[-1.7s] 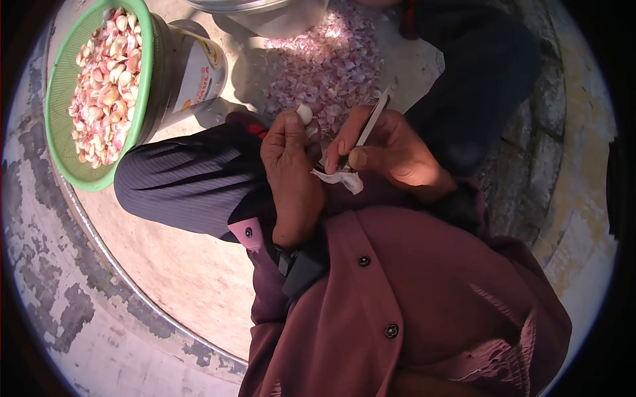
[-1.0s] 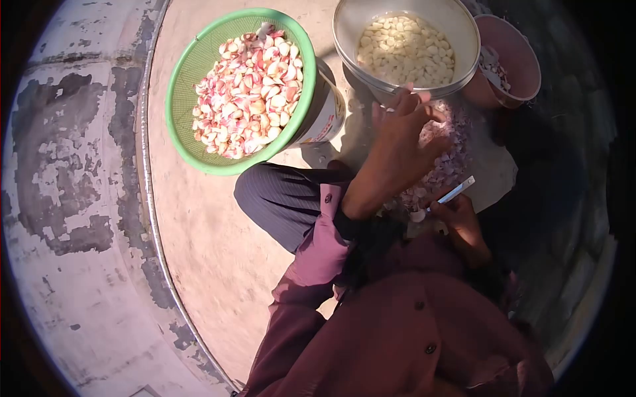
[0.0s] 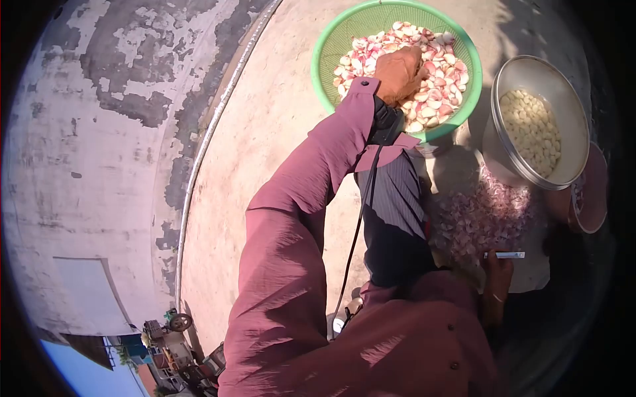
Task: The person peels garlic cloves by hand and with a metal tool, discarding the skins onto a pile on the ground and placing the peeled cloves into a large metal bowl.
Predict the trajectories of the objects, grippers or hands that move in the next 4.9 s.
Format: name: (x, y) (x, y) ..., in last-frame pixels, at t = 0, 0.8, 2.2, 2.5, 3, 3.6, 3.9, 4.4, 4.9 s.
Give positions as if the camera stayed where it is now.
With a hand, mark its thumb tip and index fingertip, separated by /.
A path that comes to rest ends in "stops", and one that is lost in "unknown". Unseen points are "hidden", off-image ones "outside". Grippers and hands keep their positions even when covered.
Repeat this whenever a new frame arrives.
metal peeling tweezers: (506, 255) (509, 260) (527, 291) (524, 290) (517, 297) (511, 282) (519, 292) stops
handful of garlic cloves: hidden (421, 90) (481, 268) (472, 269) (470, 277) (469, 274) (473, 271) (474, 277) (475, 265)
garlic clove: hidden hidden (500, 268) (492, 268) (485, 273) (488, 272) (490, 273) (489, 282) (488, 266)
left hand: (430, 75)/(418, 70) (407, 58)/(436, 74) (489, 253)/(496, 260) (492, 277)/(496, 261) (481, 281)/(491, 269) (486, 280)/(492, 268) (490, 278)/(489, 268) (487, 288)/(492, 278) (490, 273)/(491, 255)
right hand: (493, 250)/(490, 251) (491, 255)/(492, 251) (516, 285)/(517, 280) (510, 283)/(512, 277) (492, 288)/(501, 278) (497, 275)/(497, 272) (510, 286)/(510, 276) (499, 287)/(502, 280) (498, 284)/(504, 279)

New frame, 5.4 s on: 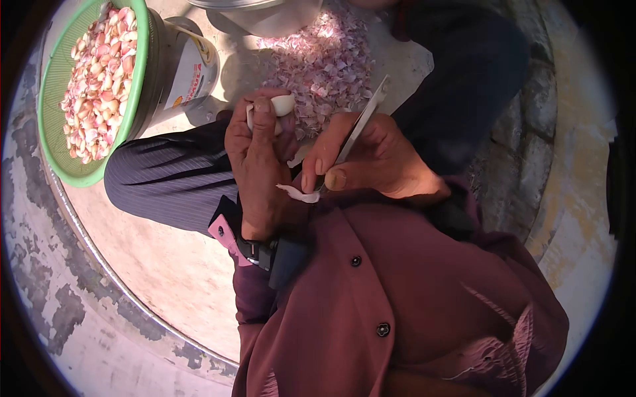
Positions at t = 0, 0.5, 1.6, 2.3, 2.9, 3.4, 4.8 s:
metal peeling tweezers: (361, 125) (381, 90) (367, 117) (374, 122) (374, 106) (377, 102) (376, 112)
handful of garlic cloves: (252, 117) hidden hidden hidden (277, 161) hidden (281, 159)
garlic clove: hidden hidden (297, 151) (299, 150) (303, 129) hidden (307, 140)
left hand: (260, 96)/(283, 99) outside (279, 128)/(302, 129) (274, 130)/(287, 135) (289, 135)/(291, 129) (274, 130)/(283, 127) (305, 146)/(297, 139)
right hand: (334, 182)/(326, 168) (357, 114)/(350, 113) (332, 151)/(327, 131) (324, 150)/(326, 125) (333, 121)/(331, 107) (346, 111)/(342, 100) (343, 132)/(337, 116)

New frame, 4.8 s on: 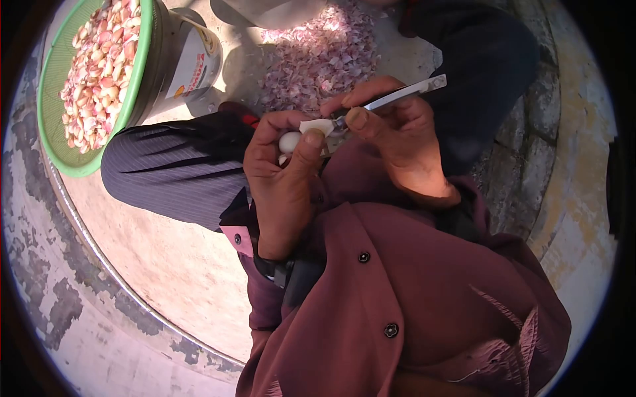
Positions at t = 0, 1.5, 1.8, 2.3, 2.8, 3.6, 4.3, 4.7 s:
metal peeling tweezers: (391, 99) (390, 93) (390, 93) (391, 92) (384, 99) (397, 114) (401, 103) (412, 118)
handful of garlic cloves: (288, 146) (293, 143) (296, 145) (299, 136) (299, 139) (300, 137) (304, 135) (306, 134)
garlic clove: (316, 127) (323, 121) (329, 122) (324, 120) (297, 117) (323, 125) (316, 123) (328, 118)
left hand: (315, 133)/(306, 126) (328, 128)/(318, 117) (333, 129)/(325, 117) (318, 131)/(314, 117) (283, 107)/(291, 100) (310, 119)/(315, 119) (297, 118)/(309, 102) (318, 120)/(312, 103)
right hand: (356, 118)/(350, 102) (358, 105)/(350, 92) (366, 104)/(352, 94) (377, 96)/(360, 89) (352, 126)/(344, 113) (348, 140)/(348, 109) (359, 130)/(361, 94) (357, 145)/(364, 109)

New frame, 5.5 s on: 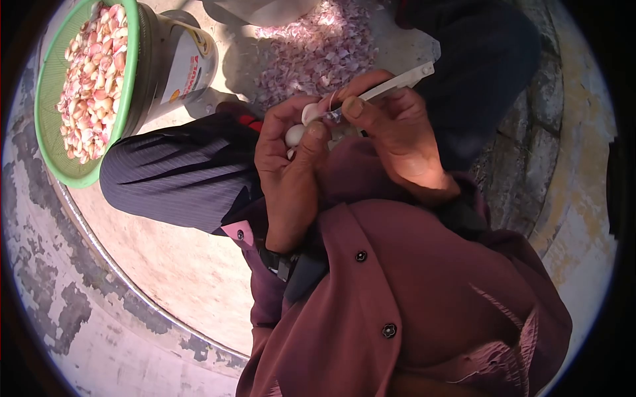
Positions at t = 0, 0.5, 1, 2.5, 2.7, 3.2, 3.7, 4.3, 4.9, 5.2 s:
metal peeling tweezers: (383, 89) (384, 90) (380, 76) (375, 83) (377, 78) (365, 121) (373, 92) (378, 98) (377, 92) (381, 91)
handful of garlic cloves: (294, 139) hidden hidden (262, 158) (279, 157) (281, 159) (283, 161) (283, 162) (294, 161) (299, 161)
garlic clove: (312, 114) (206, 52) hidden hidden hidden hidden hidden hidden hidden hidden
garlic clove: hidden hidden outside (302, 126) (311, 128) (295, 117) (311, 132) (312, 129) (310, 140) (309, 129)
left hand: (312, 119)/(315, 106) (190, 56)/(208, 36) outside (293, 127)/(289, 107) (317, 134)/(313, 116) (287, 119)/(294, 112) (302, 130)/(305, 125) (302, 125)/(300, 122) (288, 126)/(306, 125) (285, 122)/(305, 117)
right hand: (355, 103)/(343, 95) (387, 120)/(368, 119) (366, 94)/(349, 93) (343, 107)/(336, 98) (345, 106)/(337, 97) (317, 144)/(315, 118) (336, 119)/(331, 108) (337, 125)/(334, 106) (340, 117)/(336, 107) (342, 115)/(340, 103)

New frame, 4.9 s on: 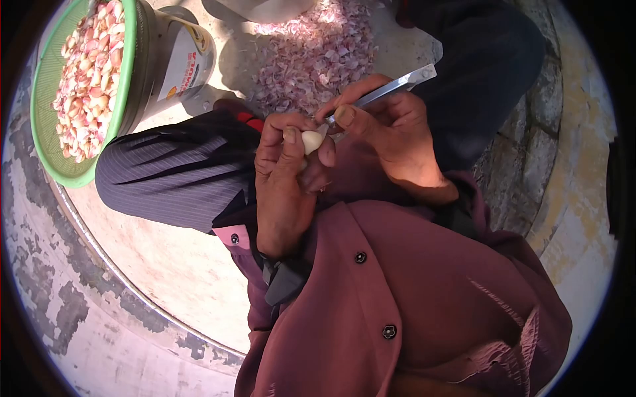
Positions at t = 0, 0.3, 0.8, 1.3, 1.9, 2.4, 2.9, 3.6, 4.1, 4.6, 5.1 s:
metal peeling tweezers: (382, 93) (386, 92) (385, 116) (393, 80) (368, 108) (380, 88) (380, 88) (378, 89) (396, 69) (382, 93) (391, 88)
handful of garlic cloves: (295, 162) (300, 162) (263, 151) outside hidden hidden hidden hidden hidden hidden hidden
garlic clove: (312, 141) (310, 129) (243, 82) hidden hidden hidden hidden hidden hidden hidden hidden
garlic clove: hidden hidden hidden outside (286, 120) (287, 127) (303, 128) (303, 115) (272, 122) (305, 121) (314, 116)
left hand: (289, 126)/(308, 125) (287, 122)/(307, 116) (214, 78)/(248, 69) outside (260, 102)/(303, 96) (294, 131)/(279, 113) (300, 139)/(287, 115) (277, 124)/(284, 105) (262, 125)/(275, 114) (306, 121)/(291, 118) (311, 115)/(302, 107)
right hand: (344, 118)/(340, 107) (345, 116)/(344, 104) (360, 167)/(357, 151) (371, 102)/(363, 96) (320, 142)/(316, 112) (336, 119)/(334, 92) (348, 108)/(331, 97) (343, 99)/(336, 91) (366, 72)/(360, 66) (344, 113)/(341, 97) (358, 102)/(351, 88)

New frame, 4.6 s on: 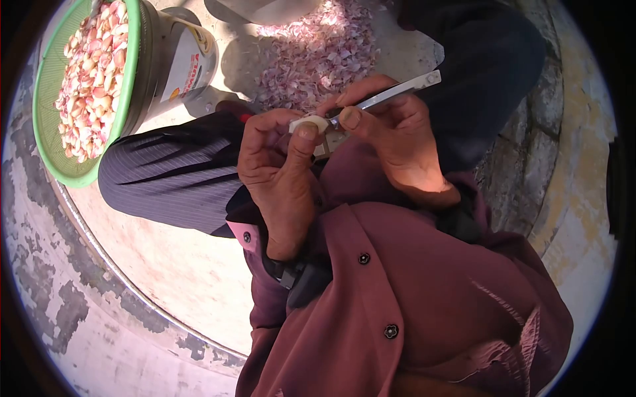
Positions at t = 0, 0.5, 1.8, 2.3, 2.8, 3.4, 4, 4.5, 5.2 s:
metal peeling tweezers: (385, 96) (393, 91) (375, 164) (393, 119) (389, 144) (407, 114) (416, 95) (421, 89) (386, 114)
garlic clove: (309, 124) (318, 118) (298, 124) (321, 129) (320, 125) (327, 123) outside hidden hidden
left hand: (309, 124)/(295, 120) (315, 118)/(306, 109) (284, 129)/(305, 125) (301, 125)/(310, 124) (303, 126)/(307, 125) (300, 112)/(307, 115) (371, 152)/(356, 147) unknown
right hand: (347, 116)/(344, 101) (361, 105)/(354, 92) (362, 206)/(356, 182) (344, 142)/(346, 107) (343, 145)/(345, 127) (358, 140)/(361, 104) (372, 113)/(372, 96) (379, 103)/(380, 87) (338, 148)/(340, 114)

